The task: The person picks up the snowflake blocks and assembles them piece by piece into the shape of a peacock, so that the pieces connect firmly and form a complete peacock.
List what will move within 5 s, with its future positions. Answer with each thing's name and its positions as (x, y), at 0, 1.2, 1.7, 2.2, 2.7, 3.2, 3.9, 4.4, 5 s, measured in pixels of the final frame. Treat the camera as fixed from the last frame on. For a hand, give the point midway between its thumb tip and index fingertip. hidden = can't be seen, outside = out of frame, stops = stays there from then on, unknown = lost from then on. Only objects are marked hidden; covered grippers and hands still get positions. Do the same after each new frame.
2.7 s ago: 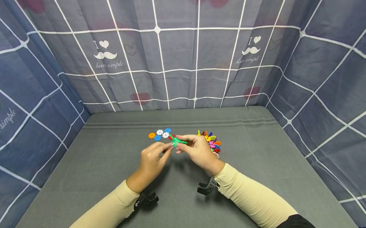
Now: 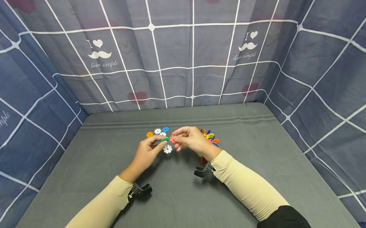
large multicolored snowflake block assembly: (210, 140) (210, 140) (210, 140) (204, 144) (196, 145) (195, 145) (194, 146) stops
green snowflake block cluster: (165, 140) (169, 145) (173, 146) (181, 143) stops
red snowflake block: (173, 139) (176, 144) (179, 146) (188, 144) stops
white snowflake block: (168, 149) (169, 152) (172, 153) (179, 151) stops
left hand: (165, 142) (170, 147) (174, 149) (183, 146) stops
right hand: (171, 139) (213, 131) (216, 143) (211, 142) (202, 140) (199, 141) (198, 144) (197, 145) (196, 147)

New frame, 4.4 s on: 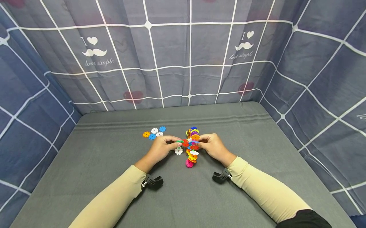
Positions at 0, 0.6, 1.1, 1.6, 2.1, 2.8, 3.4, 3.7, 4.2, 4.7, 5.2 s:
large multicolored snowflake block assembly: (192, 146) (191, 147) (193, 147) (199, 146) (199, 146) stops
green snowflake block cluster: (180, 141) (180, 142) (181, 142) (187, 142) (189, 140) (196, 140) (196, 140) (196, 140) (196, 140) (196, 140) hidden
red snowflake block: (185, 143) (186, 144) (187, 144) (193, 144) hidden hidden hidden hidden hidden hidden hidden
white snowflake block: (160, 134) (160, 134) (160, 134) (160, 134) (160, 134) (160, 134) (161, 132) (161, 132) (162, 131) (165, 128) (166, 129)
blue snowflake block: (152, 136) (152, 136) (152, 136) (152, 136) (152, 136) (152, 136) (152, 136) (151, 136) (156, 131) (160, 129) (161, 129)
white snowflake block: (178, 150) (179, 152) (180, 151) (184, 151) (186, 150) (193, 146) (193, 146) (193, 146) hidden hidden hidden
left hand: (180, 144) (181, 145) (182, 145) (189, 145) (192, 143) (184, 134) (150, 137) (149, 138) (155, 133) (158, 131) (160, 131)
right hand: (195, 145) (193, 146) (194, 145) (203, 146) (209, 147) (216, 133) (156, 142) (156, 137) (161, 130) (165, 126) (164, 127)

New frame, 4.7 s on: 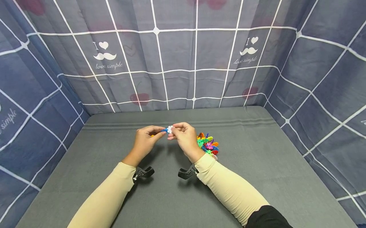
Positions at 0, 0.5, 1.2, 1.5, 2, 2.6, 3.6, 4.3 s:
orange snowflake block: (152, 135) (152, 135) (151, 134) (154, 131) (166, 129) (166, 130) (169, 123) (168, 119)
white snowflake block: (159, 132) (159, 132) (159, 132) (159, 132) hidden hidden (166, 128) (169, 127)
white snowflake block: (170, 129) (171, 130) (174, 128) (173, 129) (172, 127) (172, 127) (175, 126) (174, 122)
blue snowflake block: (165, 130) (166, 130) (173, 121) (172, 122) (175, 120) (175, 120) (182, 124) (180, 124)
left hand: (163, 132) (165, 132) (151, 135) (153, 133) (167, 131) (167, 130) stops

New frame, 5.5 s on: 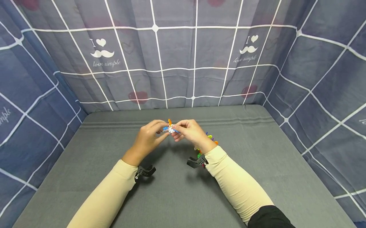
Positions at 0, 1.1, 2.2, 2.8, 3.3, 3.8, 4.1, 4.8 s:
white snowflake block: hidden hidden (160, 134) (167, 135) (169, 136) (167, 139) (164, 137) (167, 139)
white snowflake block: (171, 129) (163, 128) hidden hidden hidden hidden hidden hidden
blue snowflake block: (177, 131) (165, 122) (161, 123) (168, 127) (168, 129) (167, 130) (163, 126) (167, 129)
blue snowflake block: (165, 129) (165, 129) (167, 124) (175, 127) (174, 128) (173, 131) (169, 127) (173, 130)
left hand: (167, 130) (160, 128) (157, 126) (165, 128) (167, 130) (166, 131) (161, 129) (165, 131)
right hand: (170, 129) (169, 129) (167, 123) (175, 126) (174, 127) (175, 127) (200, 121) (201, 138)

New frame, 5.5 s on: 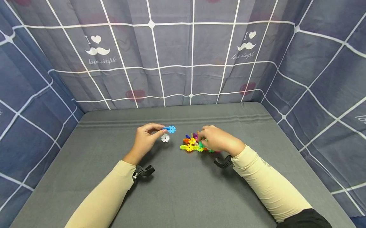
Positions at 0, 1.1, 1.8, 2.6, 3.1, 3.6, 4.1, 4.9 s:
large multicolored snowflake block assembly: (196, 144) (200, 153) (204, 150) (208, 151) (201, 149) stops
green snowflake block cluster: (202, 146) hidden (212, 141) (219, 149) (212, 150) (209, 151) stops
white snowflake block: (165, 138) (166, 139) (165, 138) (179, 151) (186, 156) stops
blue snowflake block: (165, 128) (166, 129) (166, 129) (180, 140) (186, 146) stops
blue snowflake block: (172, 129) (173, 130) (172, 130) (186, 142) (191, 147) stops
left hand: (163, 130) (164, 131) (163, 131) (179, 144) (185, 150) stops
right hand: (200, 143) (203, 148) (206, 146) (213, 148) (208, 147) (204, 148) (200, 147) (200, 146)

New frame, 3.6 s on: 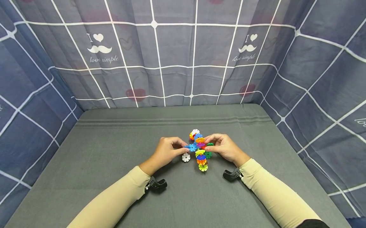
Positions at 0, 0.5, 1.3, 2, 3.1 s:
large multicolored snowflake block assembly: (200, 150) (199, 150) (200, 150) (197, 145) (181, 122)
blue snowflake block: (193, 147) (191, 147) (193, 146) (191, 143) (182, 125)
left hand: (186, 150) (186, 150) (186, 150) (185, 146) (179, 130)
right hand: (204, 148) (200, 147) (200, 146) (196, 141) (193, 120)

